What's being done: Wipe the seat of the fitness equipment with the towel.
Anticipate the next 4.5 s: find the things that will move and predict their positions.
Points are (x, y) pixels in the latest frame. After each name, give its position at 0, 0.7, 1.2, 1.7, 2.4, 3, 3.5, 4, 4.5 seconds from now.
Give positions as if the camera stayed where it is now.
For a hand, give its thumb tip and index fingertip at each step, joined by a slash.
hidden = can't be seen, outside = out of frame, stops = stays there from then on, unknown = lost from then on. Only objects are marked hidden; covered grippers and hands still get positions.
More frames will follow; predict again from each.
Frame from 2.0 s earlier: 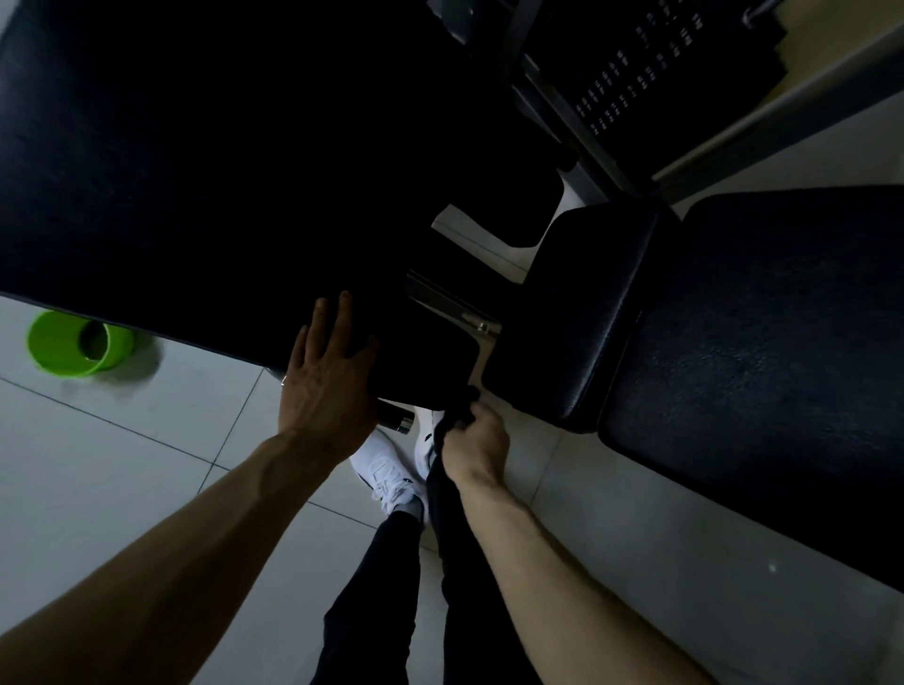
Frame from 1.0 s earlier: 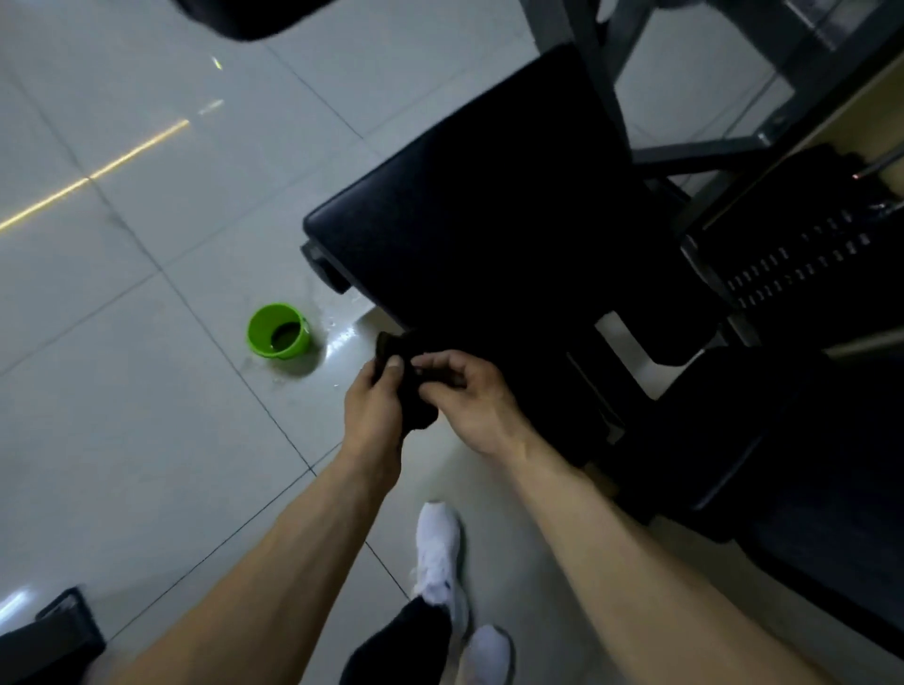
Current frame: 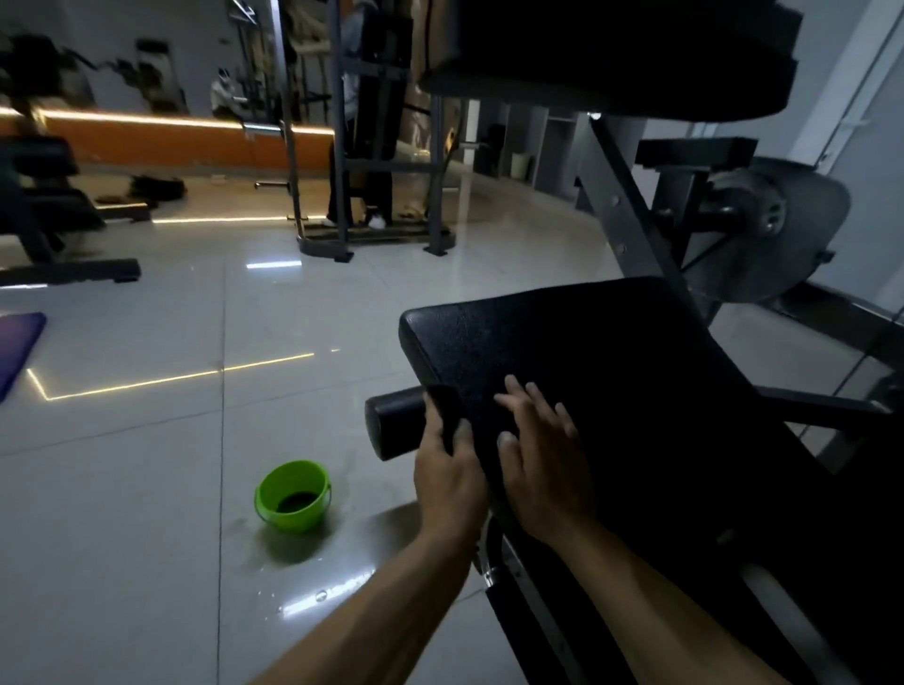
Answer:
dark towel: (446, 410) (451, 385) (492, 507) (478, 491) (460, 470) (490, 505) (560, 619) outside outside
left hand: (457, 407)/(445, 377) (457, 391)/(428, 353) (500, 523)/(505, 474) (478, 452)/(436, 410) (426, 432)/(443, 436) (466, 498)/(474, 466) (511, 512)/(492, 463) (575, 559)/(498, 478) (627, 637)/(557, 516)
right hand: (508, 432)/(495, 399) (543, 435)/(514, 413) (525, 427)/(509, 408) (571, 553)/(589, 488) (484, 496)/(469, 485) (496, 549)/(496, 535) (554, 635)/(536, 600) outside outside

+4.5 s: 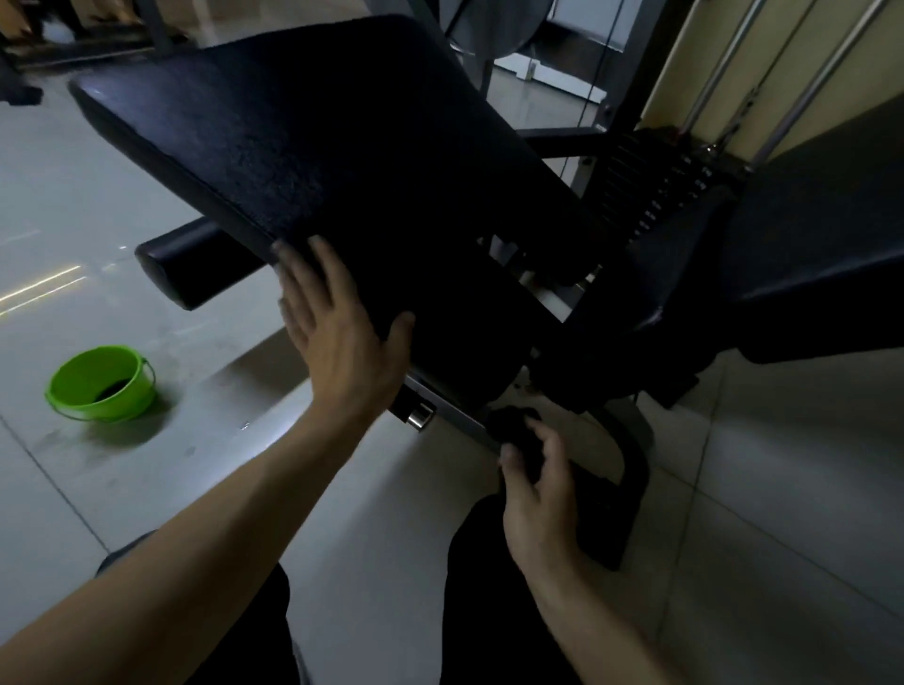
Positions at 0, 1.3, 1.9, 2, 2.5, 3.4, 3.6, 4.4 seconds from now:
dark towel: (517, 438) (493, 325) (288, 264) (224, 206) (32, 26) (106, 55) (65, 65) (208, 48)
left hand: (407, 312)/(324, 238) (327, 303)/(314, 231) (208, 263)/(219, 217) (158, 233)/(161, 185) outside/(50, 66) (97, 38)/(104, 15) (68, 67)/(80, 39) (200, 46)/(224, 32)
right hand: (506, 446)/(514, 413) (457, 335)/(472, 289) (302, 283)/(281, 223) (259, 247)/(220, 182) (30, 29)/outside (193, 59)/(237, 45) (190, 70)/(226, 46) (264, 44)/(284, 28)

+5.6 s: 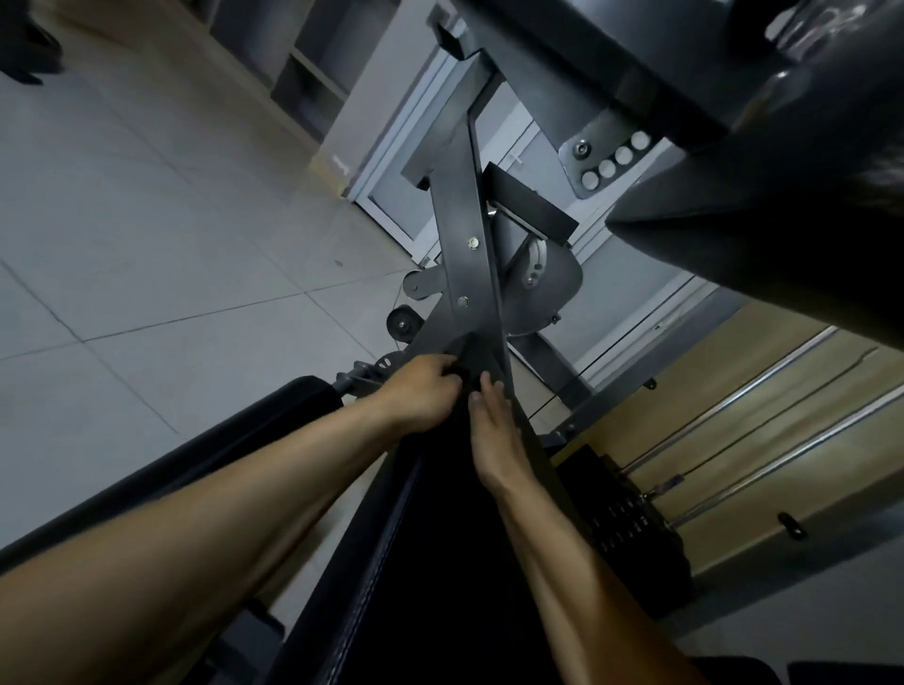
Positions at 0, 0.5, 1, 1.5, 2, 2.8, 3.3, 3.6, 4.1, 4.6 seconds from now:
dark towel: (458, 367) (463, 356) (479, 376) (493, 393) (437, 367) (437, 409) (423, 442) (441, 401) (381, 542) outside
left hand: (453, 374)/(465, 377) (456, 358)/(467, 357) (481, 365)/(485, 363) (479, 364)/(487, 364) (444, 379)/(452, 392) (444, 430)/(453, 421) (430, 471)/(446, 447) (437, 426)/(441, 420) (393, 551)/(425, 541) outside
right hand: (475, 388)/(482, 369) (476, 389)/(482, 368) (473, 391)/(474, 374) (474, 393)/(479, 386) (475, 393)/(485, 389) (486, 401)/(489, 386) (455, 479)/(478, 443) (451, 479)/(476, 444) (453, 476)/(479, 445) (457, 482)/(481, 454)

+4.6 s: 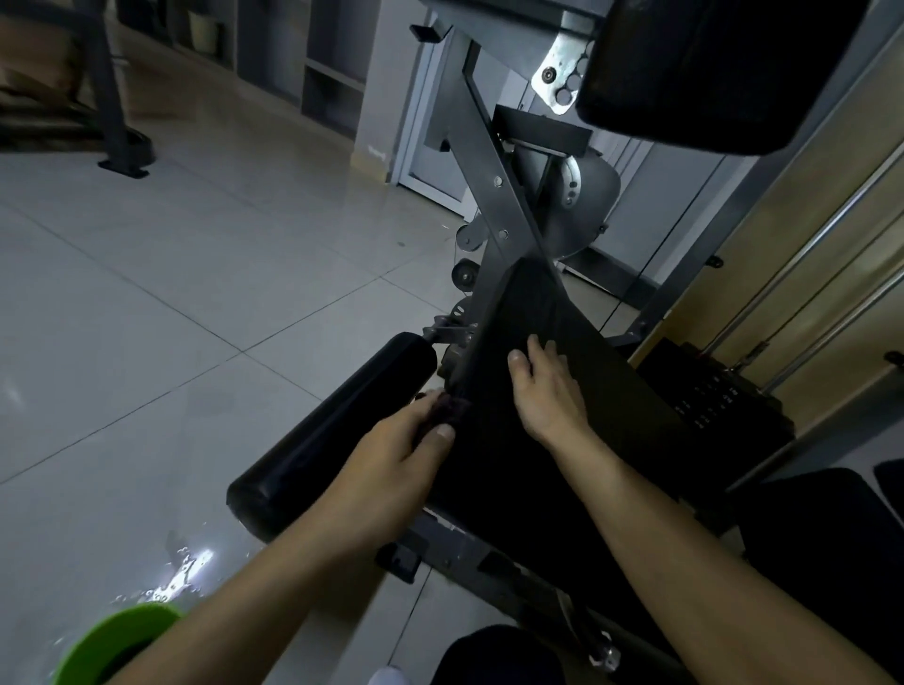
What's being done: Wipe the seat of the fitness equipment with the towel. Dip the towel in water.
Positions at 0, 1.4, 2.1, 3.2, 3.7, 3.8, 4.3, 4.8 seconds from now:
dark towel: (442, 414) (481, 386) (376, 447) (120, 589) (140, 595) (141, 609) (128, 638) (125, 632)
left hand: (449, 425)/(475, 409) (462, 359)/(465, 307) (369, 392)/(411, 419) (56, 609)/(47, 593) (161, 640)/(140, 629) (139, 661)/(131, 629) (105, 632)/(109, 599) (109, 636)/(121, 582)
right hand: (513, 350)/(532, 335) (456, 410)/(471, 344) (441, 471)/(411, 458) (132, 569)/(109, 580) (137, 571)/(143, 557) (137, 570)/(141, 552) (106, 611)/(83, 639) (109, 619)/(97, 627)

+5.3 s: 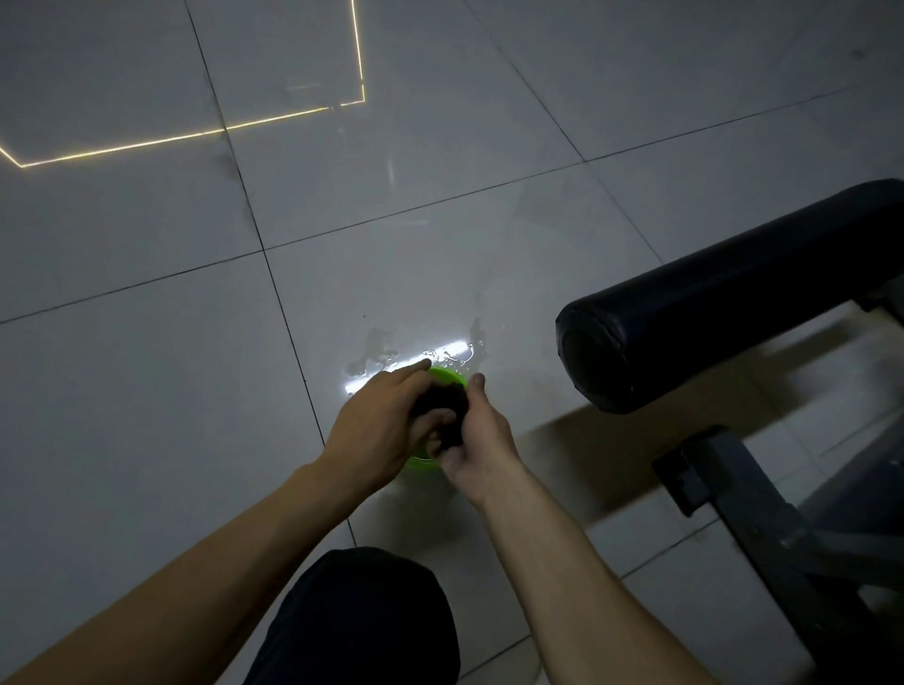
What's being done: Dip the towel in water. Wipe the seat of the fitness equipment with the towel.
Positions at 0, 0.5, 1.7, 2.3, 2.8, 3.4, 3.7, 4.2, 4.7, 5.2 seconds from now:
dark towel: (442, 412) (422, 393) (432, 365) (403, 394) (413, 393) (427, 401) (448, 326) (604, 173) hidden outside
left hand: (447, 404)/(447, 381) (425, 379)/(416, 394) (424, 323)/(417, 363) (400, 354)/(397, 401) (416, 387)/(414, 404) (426, 370)/(432, 398) (413, 335)/(419, 341) (581, 187)/(563, 118) unknown
right hand: (467, 376)/(433, 393) (422, 366)/(435, 368) (446, 323)/(431, 370) (412, 340)/(420, 379) (418, 343)/(437, 374) (431, 359)/(430, 389) (452, 317)/(463, 325) (677, 38)/(687, 18) unknown

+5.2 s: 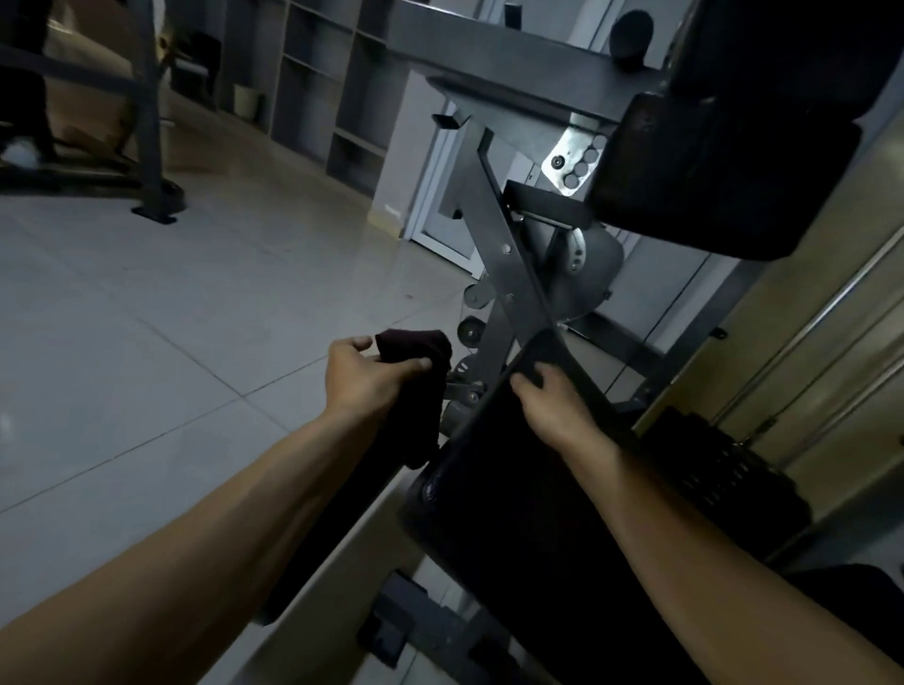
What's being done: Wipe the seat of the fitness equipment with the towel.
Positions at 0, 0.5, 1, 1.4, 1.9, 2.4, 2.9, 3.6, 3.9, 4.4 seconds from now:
dark towel: (415, 388) (476, 383) (462, 327) (508, 359) (539, 329) (541, 336) (525, 394) (501, 421) (532, 376) (501, 445)
left hand: (438, 363)/(383, 347) (485, 396)/(486, 389) (494, 339)/(489, 339) (522, 359)/(508, 356) (535, 332)/(539, 327) (538, 337)/(544, 327) (516, 389)/(523, 382) (499, 418)/(509, 379) (514, 372)/(517, 356) (482, 427)/(496, 407)
right hand: (510, 378)/(530, 372) (521, 417)/(534, 398) (540, 404)/(543, 387) (547, 376)/(556, 367) (540, 374)/(555, 365) (543, 378)/(557, 366) (545, 390)/(554, 379) (537, 416)/(540, 389) (537, 409)/(545, 389) (524, 442)/(545, 423)

